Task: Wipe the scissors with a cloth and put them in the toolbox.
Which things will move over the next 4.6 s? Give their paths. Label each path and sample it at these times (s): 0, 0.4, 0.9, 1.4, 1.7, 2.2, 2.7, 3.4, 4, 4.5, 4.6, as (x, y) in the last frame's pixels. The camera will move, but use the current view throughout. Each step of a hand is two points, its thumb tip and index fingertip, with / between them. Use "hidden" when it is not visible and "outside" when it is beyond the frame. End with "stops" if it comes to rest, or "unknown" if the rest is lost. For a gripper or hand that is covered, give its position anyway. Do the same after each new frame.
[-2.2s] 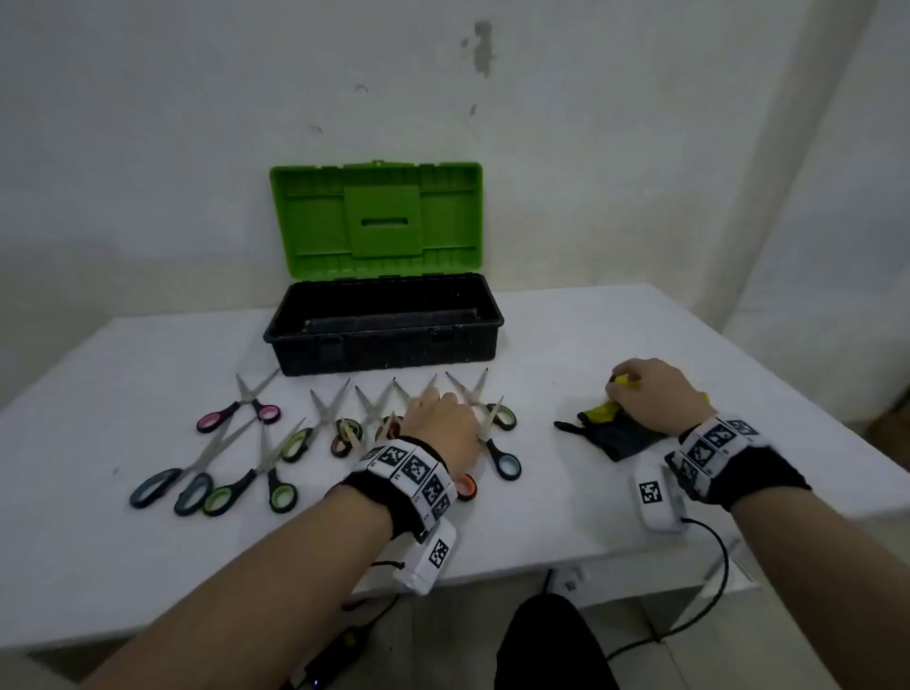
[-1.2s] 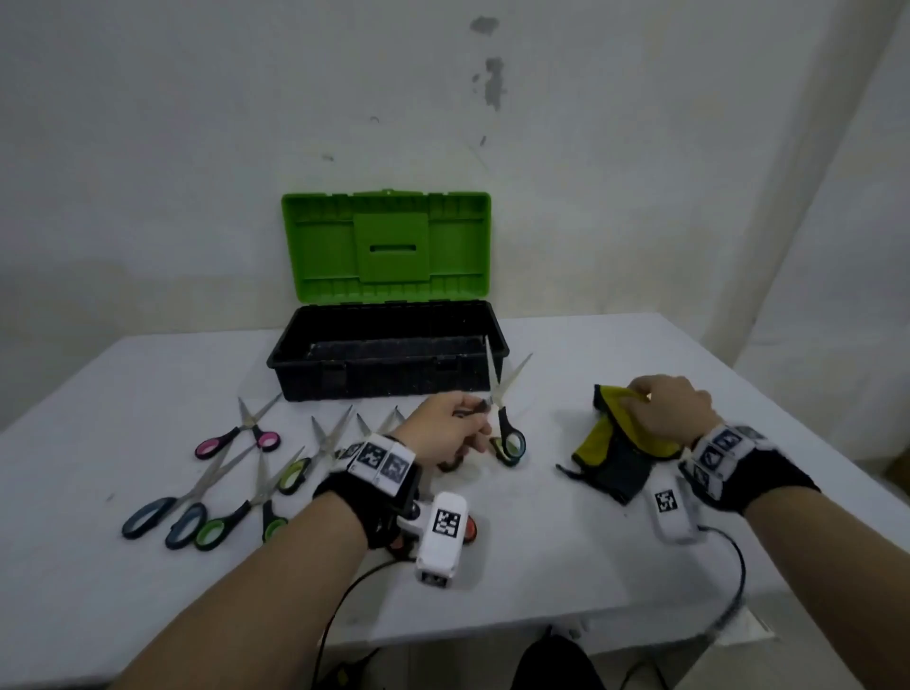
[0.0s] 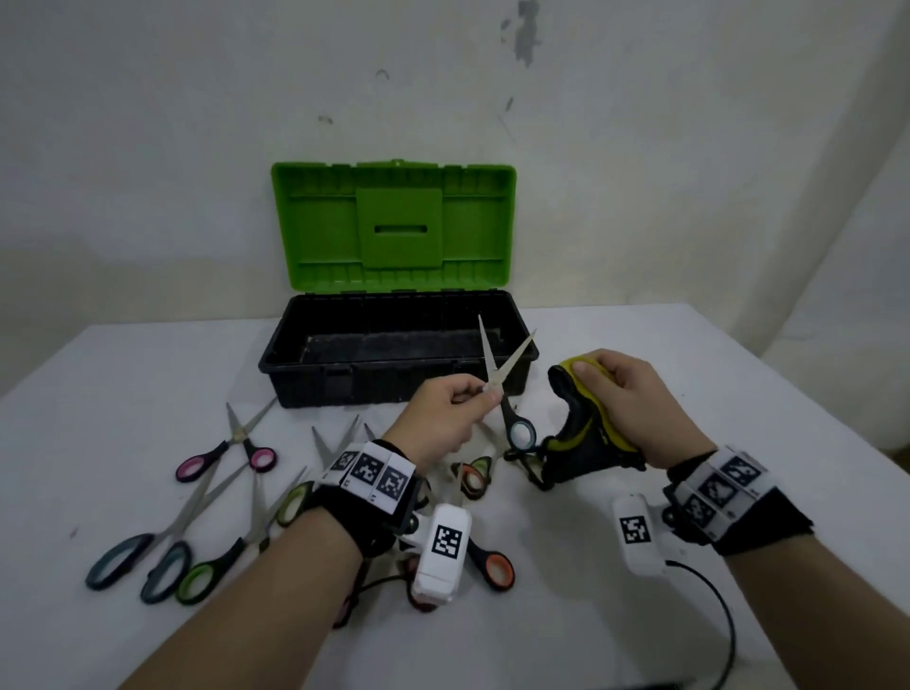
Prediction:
small scissors with black and blue handles: (496, 390) (511, 391) (502, 410) (498, 426) (502, 428) (510, 430) (506, 433) (514, 445) (515, 450) (524, 445) (522, 444)
yellow and dark grey cloth: (583, 427) (597, 439) (581, 476) (571, 481) (568, 477) (564, 481) (560, 485) (569, 486) (580, 478) (584, 483) (592, 475)
left hand: (497, 388)/(496, 406) (512, 388)/(509, 407) (506, 415)/(508, 426) (508, 427)/(488, 448) (511, 433)/(504, 452) (520, 438)/(518, 444) (519, 441)/(512, 455) (525, 455)/(517, 462) (523, 462)/(515, 469) (529, 455)/(524, 463) (526, 455)/(523, 464)
right hand: (577, 363)/(567, 378) (629, 360)/(615, 367) (578, 400)/(575, 422) (547, 426)/(534, 412) (529, 418)/(529, 401) (529, 412)/(522, 396) (529, 420)/(519, 411) (538, 414)/(531, 411) (563, 399)/(557, 399) (557, 416)/(551, 407) (573, 398)/(568, 390)

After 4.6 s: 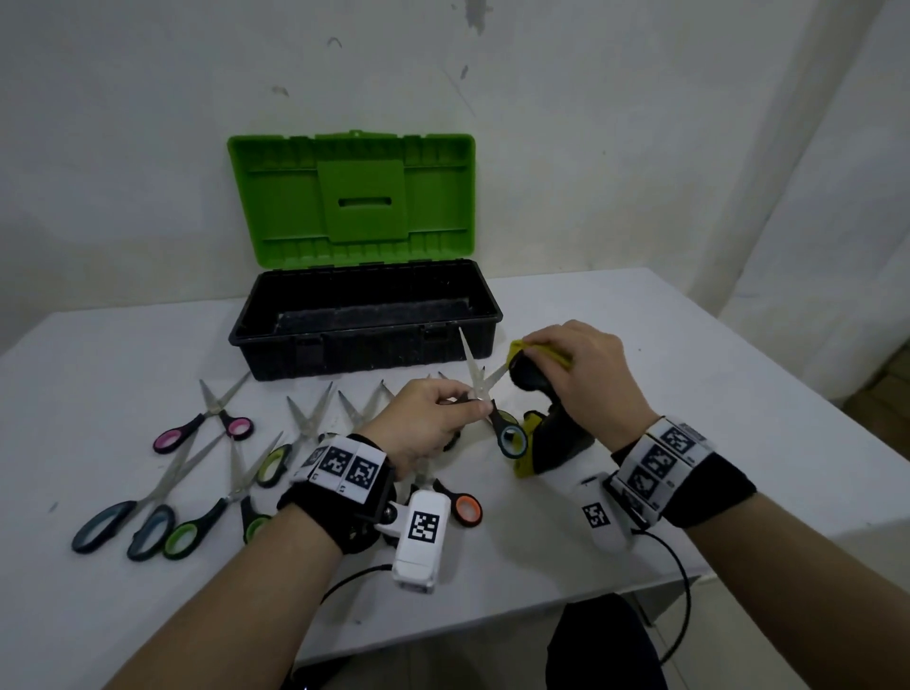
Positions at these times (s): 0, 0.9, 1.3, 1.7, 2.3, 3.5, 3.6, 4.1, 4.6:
small scissors with black and blue handles: (483, 394) (477, 385) (465, 382) (464, 383) (432, 363) (449, 349) (448, 350) (454, 374) (460, 381)
yellow and dark grey cloth: (547, 417) (540, 423) (565, 399) (560, 398) (547, 394) (516, 410) (517, 414) (541, 404) (537, 420)
left hand: (487, 403)/(485, 411) (482, 395)/(475, 404) (466, 391)/(454, 399) (448, 386)/(451, 384) (419, 338)/(427, 339) (443, 336)/(449, 345) (442, 337)/(450, 349) (445, 354)/(453, 369) (455, 359)/(456, 378)
right hand: (528, 349)/(524, 342) (507, 353)/(501, 348) (557, 322)/(550, 322) (541, 341)/(537, 325) (544, 317)/(505, 311) (496, 339)/(484, 329) (490, 341)/(478, 334) (524, 329)/(514, 324) (510, 339)/(499, 338)

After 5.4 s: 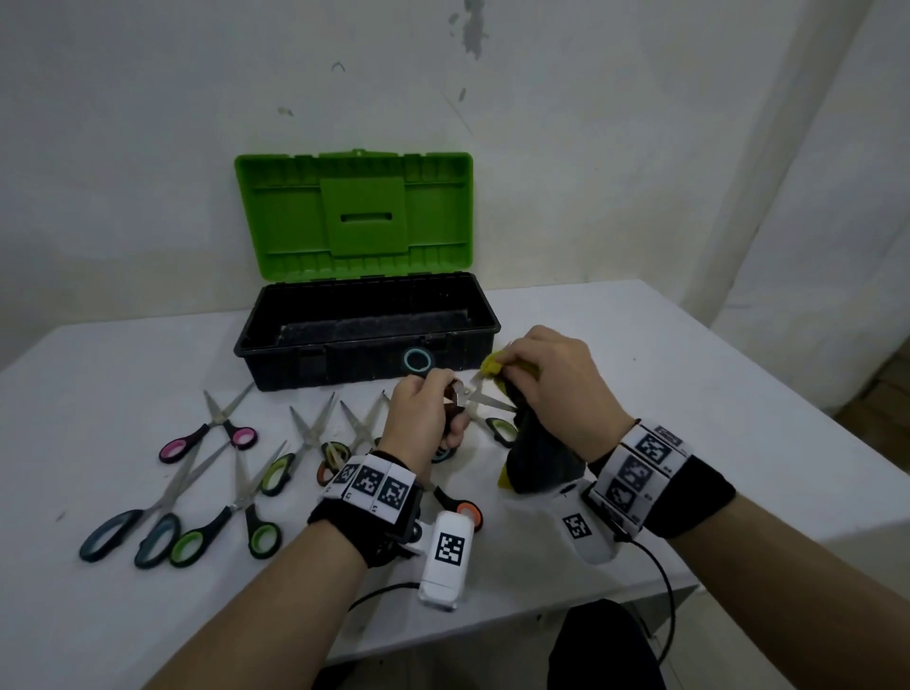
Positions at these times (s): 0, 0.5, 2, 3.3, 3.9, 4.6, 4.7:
small scissors with black and blue handles: (458, 391) (462, 397) (453, 388) (445, 384) (431, 383) (459, 396) (460, 396)
yellow and dark grey cloth: (533, 434) (533, 431) (520, 452) (523, 453) (544, 432) (550, 436) (549, 438)
left hand: (450, 376)/(455, 399) (455, 379)/(454, 400) (447, 358)/(466, 403) (422, 353)/(446, 387) (406, 341)/(433, 372) (457, 396)/(451, 395) (464, 395)/(451, 390)
right hand: (505, 367)/(493, 366) (510, 358)/(499, 355) (474, 389)/(466, 386) (483, 394)/(474, 390) (529, 361)/(520, 355) (537, 373)/(527, 366) (529, 375)/(526, 360)

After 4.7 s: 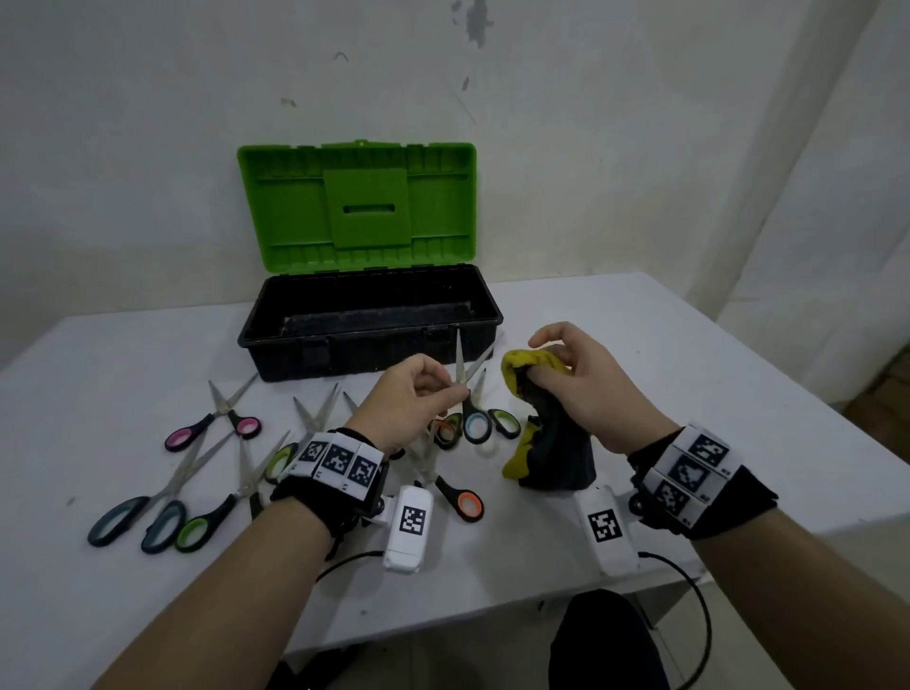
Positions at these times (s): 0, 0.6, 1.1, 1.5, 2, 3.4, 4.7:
small scissors with black and blue handles: (462, 387) (473, 390) (474, 390) (474, 385) (476, 387) (480, 391) (476, 362)
left hand: (466, 386)/(452, 381) (482, 395)/(477, 397) (478, 394)/(471, 400) (478, 390)/(474, 392) (475, 391)/(471, 395) (480, 398)/(477, 400) (468, 365)/(454, 353)
right hand: (530, 366)/(528, 351) (486, 390)/(487, 374) (521, 362)/(513, 361) (494, 373)/(485, 367) (514, 352)/(506, 346) (540, 335)/(533, 326) (503, 362)/(495, 356)

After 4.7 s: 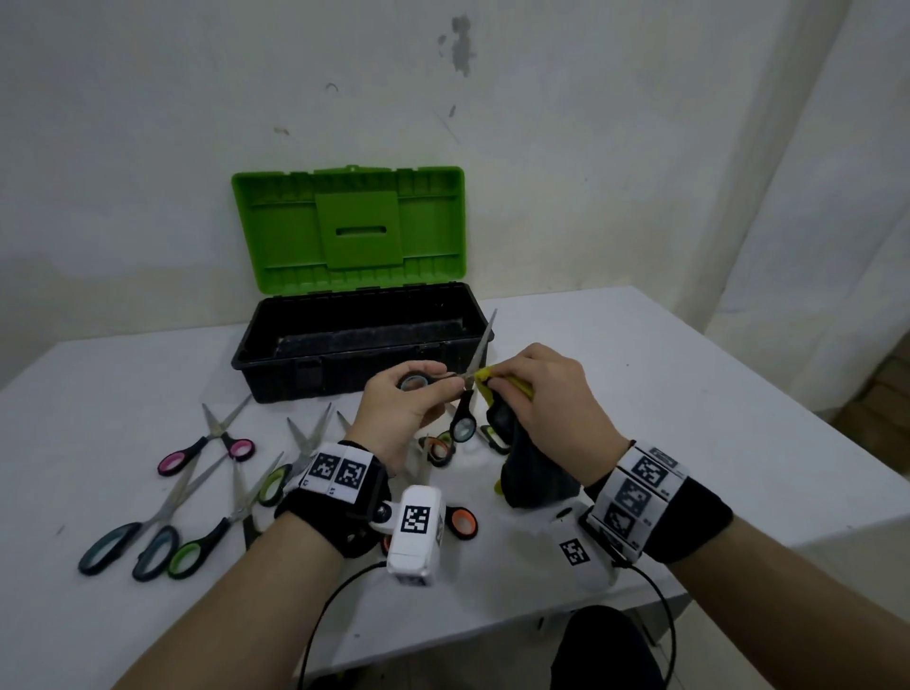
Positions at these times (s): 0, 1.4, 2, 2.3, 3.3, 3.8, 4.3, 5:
small scissors with black and blue handles: (466, 380) (452, 390) (445, 395) (454, 399) (439, 399) stops
yellow and dark grey cloth: (528, 450) (518, 448) (529, 438) (529, 443) (505, 469) (503, 474) (507, 462) (505, 462)
left hand: (459, 383)/(445, 371) (445, 372)/(446, 393) (433, 372)/(442, 388) (441, 377)/(454, 391) (426, 370)/(448, 387) (413, 364)/(436, 379) (429, 369)/(451, 386) (429, 366)/(450, 384)
right hand: (492, 379)/(485, 373) (480, 377)/(473, 377) (493, 375)/(487, 371) (495, 377)/(491, 372) (453, 408)/(449, 408) (456, 415)/(454, 414) (460, 403)/(461, 402) (459, 402)/(457, 402)

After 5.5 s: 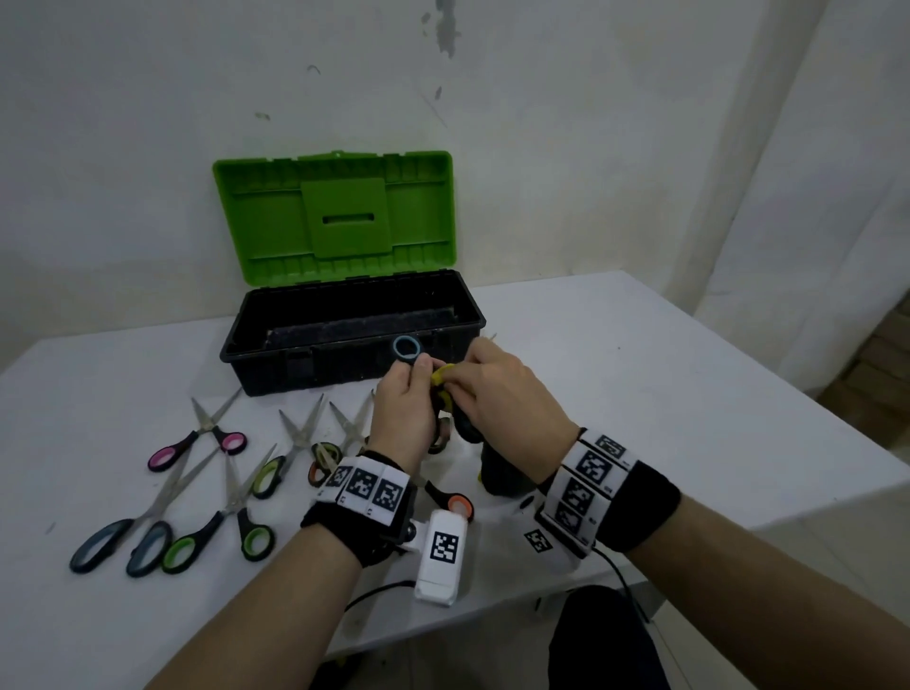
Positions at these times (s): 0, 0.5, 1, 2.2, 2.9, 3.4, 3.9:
small scissors with black and blue handles: (432, 378) (447, 398) (443, 389) (446, 358) (463, 335) (425, 314) (405, 305)
yellow and dark grey cloth: (498, 448) (524, 430) (526, 423) (562, 421) (546, 445) stops
left hand: (423, 355)/(444, 374) (427, 368)/(446, 382) (422, 363)/(444, 377) (420, 338)/(443, 346) (439, 328)/(454, 329) (393, 346)/(396, 338) (396, 336)/(395, 334)
right hand: (445, 383)/(446, 384) (492, 352)/(489, 355) (497, 353)/(493, 354) (549, 361)/(553, 363) (467, 368)/(471, 377) (432, 338)/(436, 343) (406, 321)/(424, 328)

